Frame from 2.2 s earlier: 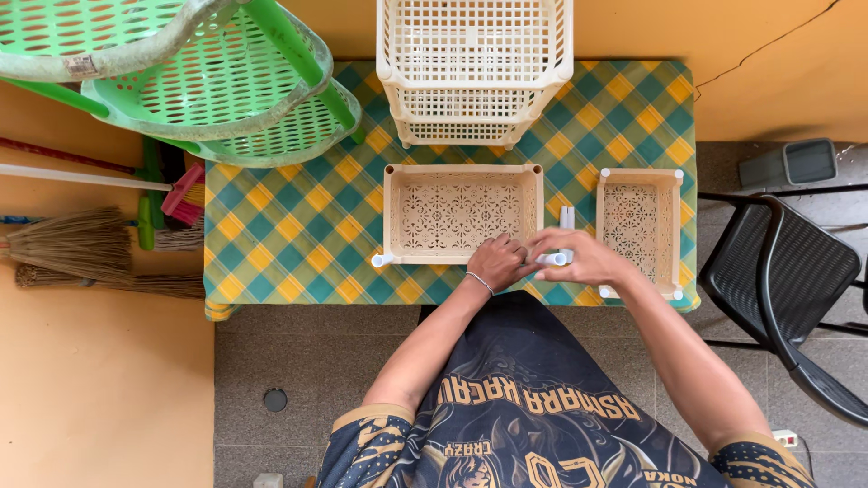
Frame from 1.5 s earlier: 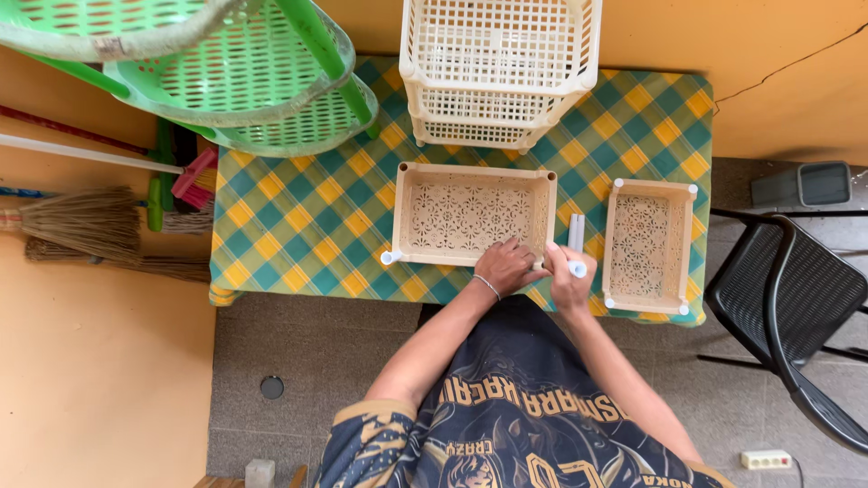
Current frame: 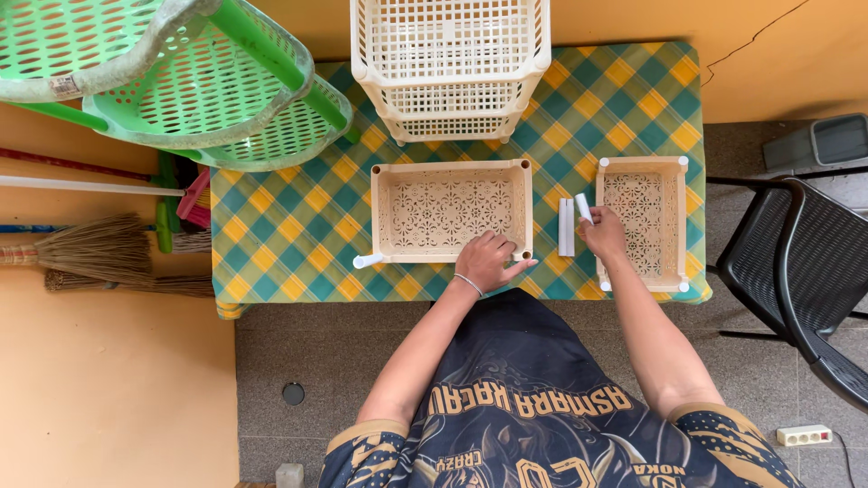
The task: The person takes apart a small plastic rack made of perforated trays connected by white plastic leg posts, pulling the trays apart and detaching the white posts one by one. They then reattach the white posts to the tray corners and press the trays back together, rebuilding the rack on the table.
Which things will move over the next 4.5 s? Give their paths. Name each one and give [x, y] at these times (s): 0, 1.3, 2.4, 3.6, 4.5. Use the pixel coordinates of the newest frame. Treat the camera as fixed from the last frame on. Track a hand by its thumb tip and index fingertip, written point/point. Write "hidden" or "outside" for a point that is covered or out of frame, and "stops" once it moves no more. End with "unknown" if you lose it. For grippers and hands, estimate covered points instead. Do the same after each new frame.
white plastic leg post: [583, 209] [576, 219] [571, 228] stops
white plastic leg post: [368, 260] [368, 260] [374, 259] [395, 254] [399, 242]
left hand: [531, 263]/[511, 253] [532, 269]/[512, 255] [421, 258]/[382, 235] [445, 249]/[441, 241] [443, 246]/[431, 237]
right hand: [577, 213]/[583, 206] [547, 242]/[574, 204] [402, 271]/[399, 242] [405, 255]/[421, 256] [404, 242]/[412, 238]

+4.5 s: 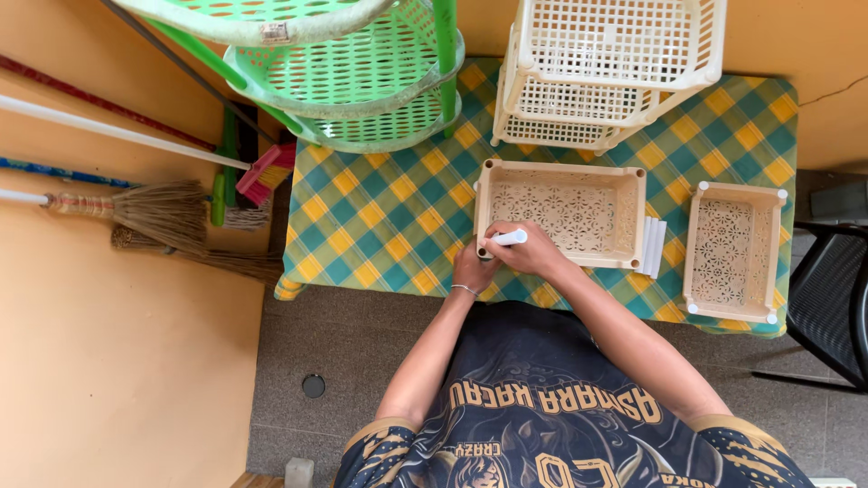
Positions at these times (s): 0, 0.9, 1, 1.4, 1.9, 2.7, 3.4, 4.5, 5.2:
white plastic leg post: [509, 239] [654, 233] [666, 243] [648, 250] [637, 243] [634, 244] [644, 238] [661, 244] [661, 244]
left hand: [506, 251]/[493, 242] [553, 274]/[554, 255] [556, 278]/[555, 259] [552, 276]/[540, 267] [546, 276]/[533, 269] [548, 276]/[533, 268] [542, 267]/[538, 259] [482, 203]/[472, 177] [514, 206]/[513, 191]
right hand: [482, 242]/[488, 239] [626, 260]/[640, 250] [642, 270]/[654, 264] [633, 275]/[648, 268] [624, 273]/[634, 264] [615, 266]/[628, 263] [630, 251]/[634, 247] [554, 183]/[555, 168] [509, 200]/[504, 188]

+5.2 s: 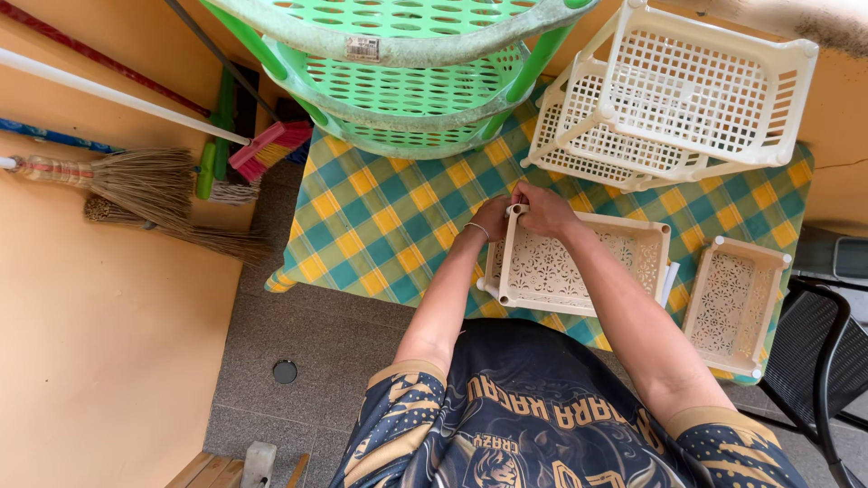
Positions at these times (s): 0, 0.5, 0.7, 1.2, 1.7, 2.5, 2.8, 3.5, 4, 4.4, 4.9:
left hand: [526, 222]/[526, 207] [528, 218]/[521, 212] [527, 215]/[518, 213] [492, 230]/[494, 209] [505, 291]/[506, 271] [516, 273]/[509, 260] [515, 271]/[508, 258] [511, 274]/[507, 264] [502, 283]/[499, 261] [459, 271]/[454, 248] [589, 296]/[604, 276]
right hand: [522, 216]/[518, 204] [521, 218]/[519, 208] [518, 215]/[521, 209] [527, 222]/[518, 205] [499, 300]/[491, 281] [500, 281]/[494, 270] [500, 280]/[494, 271] [499, 280]/[494, 271] [489, 285]/[479, 270] [580, 275]/[579, 264] [593, 303]/[598, 280]

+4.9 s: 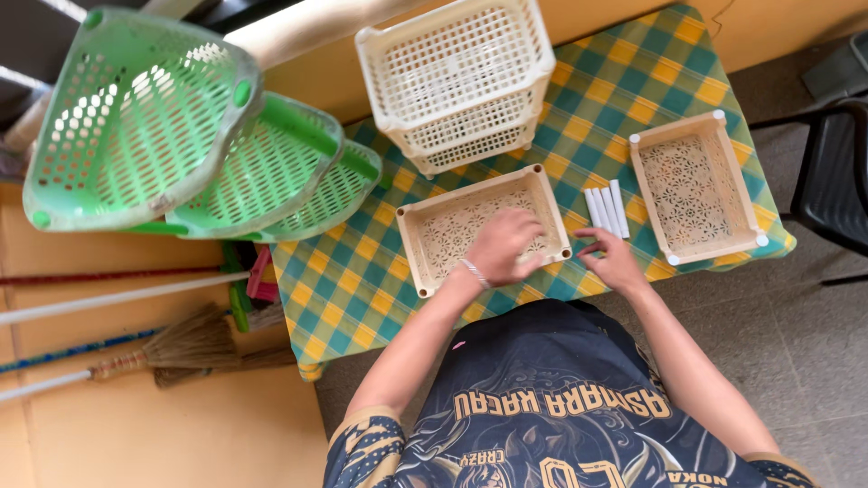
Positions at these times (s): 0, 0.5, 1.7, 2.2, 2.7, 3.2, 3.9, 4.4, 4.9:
beige perforated tray: [483, 230] [459, 235] [454, 232] [456, 231] [469, 234] [473, 239] [474, 248] stops
left hand: [540, 257]/[541, 233] [528, 262]/[535, 246] [529, 253]/[532, 247] [528, 255]/[532, 247] [566, 250]/[553, 231] [543, 189]/[519, 175] [538, 193]/[524, 180] [536, 192]/[525, 182] [538, 191]/[530, 188]
right hand: [582, 256]/[576, 233] [535, 269]/[529, 264] [530, 262]/[533, 259] [531, 261]/[532, 256] [549, 272]/[539, 260] [541, 198]/[533, 176] [536, 196]/[524, 181] [536, 196]/[525, 184] [536, 194]/[521, 176]

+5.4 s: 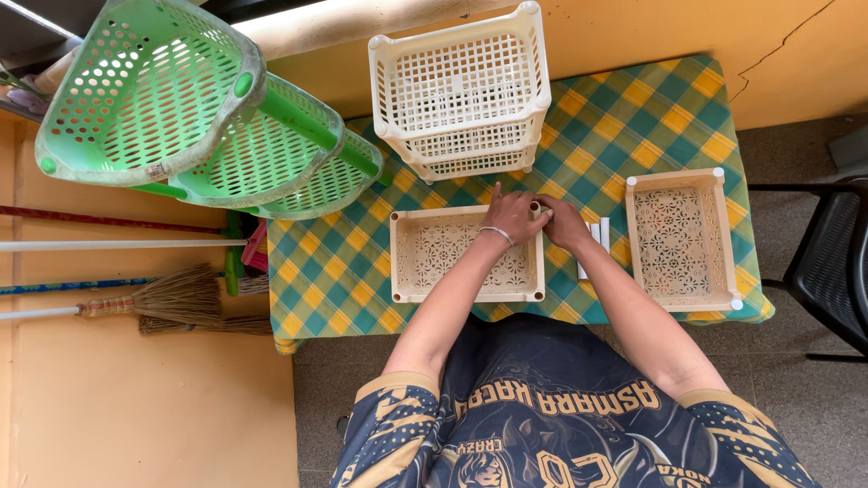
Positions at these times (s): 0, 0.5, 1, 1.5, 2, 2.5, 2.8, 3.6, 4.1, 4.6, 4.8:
beige perforated tray: [467, 253] [474, 253] [486, 249] [496, 248] [495, 252] [502, 257] [520, 249] [674, 237] [695, 250] [672, 249] [669, 249]
left hand: [548, 215]/[534, 201] [457, 210]/[446, 200] [417, 244]/[418, 236] [423, 242]/[426, 242] [436, 239]/[424, 210] [440, 228]/[435, 211] [412, 222]/[409, 211] [596, 179]/[608, 161] [641, 183]/[662, 161] [634, 191]/[644, 168] [633, 192]/[639, 169]
right hand: [540, 213]/[526, 190] [551, 209]/[544, 217] [550, 234]/[554, 229] [567, 233]/[573, 222] [558, 241]/[569, 221] [568, 244]/[577, 227] [589, 246]/[599, 231] [709, 311]/[713, 298] [703, 326]/[704, 316] [680, 313]/[674, 302] [670, 310]/[663, 300]

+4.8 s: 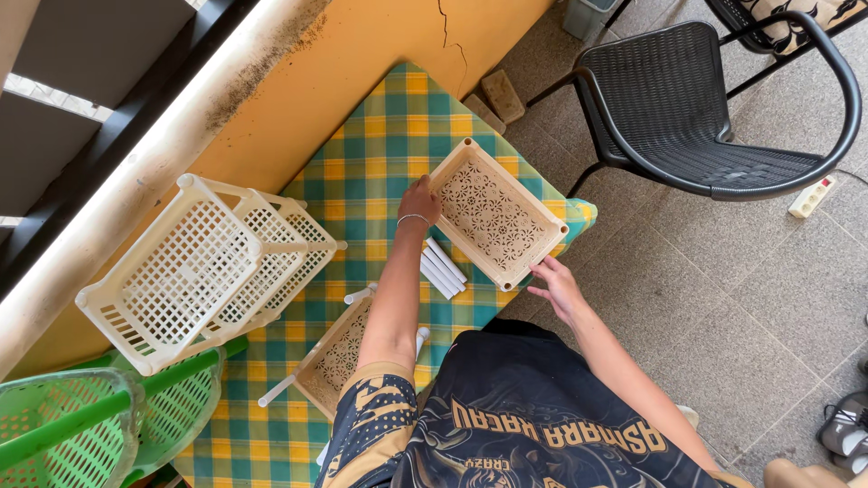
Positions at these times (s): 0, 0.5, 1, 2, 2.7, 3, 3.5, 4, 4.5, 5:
beige perforated tray: [492, 214] [490, 217] [487, 218] [489, 215] [499, 186] [499, 187] [501, 189] [479, 209] stops
left hand: [437, 188]/[428, 167] [441, 195]/[424, 165] [430, 191]/[425, 166] [421, 194]/[409, 161] [314, 301]/[312, 292] [301, 352]/[300, 346] [304, 374]/[308, 368] [336, 370]/[345, 366] [357, 365]/[363, 360] [342, 344]/[319, 337]
right hand: [530, 259]/[524, 250] [518, 266]/[513, 260] [520, 262]/[519, 262] [531, 262]/[529, 269] [483, 251]/[487, 235] [497, 229]/[505, 198] [507, 228]/[513, 214] [430, 269]/[438, 260] [421, 296]/[429, 299] [342, 342]/[346, 317]

